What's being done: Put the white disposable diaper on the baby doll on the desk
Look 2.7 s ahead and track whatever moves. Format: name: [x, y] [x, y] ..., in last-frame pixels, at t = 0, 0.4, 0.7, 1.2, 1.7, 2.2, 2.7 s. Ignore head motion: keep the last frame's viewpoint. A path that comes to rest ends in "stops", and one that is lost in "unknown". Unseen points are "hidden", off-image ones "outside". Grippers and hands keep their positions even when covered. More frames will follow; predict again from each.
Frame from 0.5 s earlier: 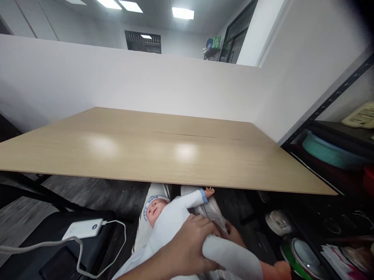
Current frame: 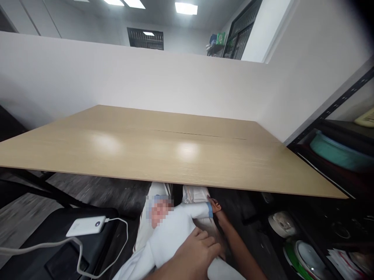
baby doll in white outfit: [174, 237] [174, 240] [177, 237] [175, 242] [195, 184] [194, 180] [191, 156]

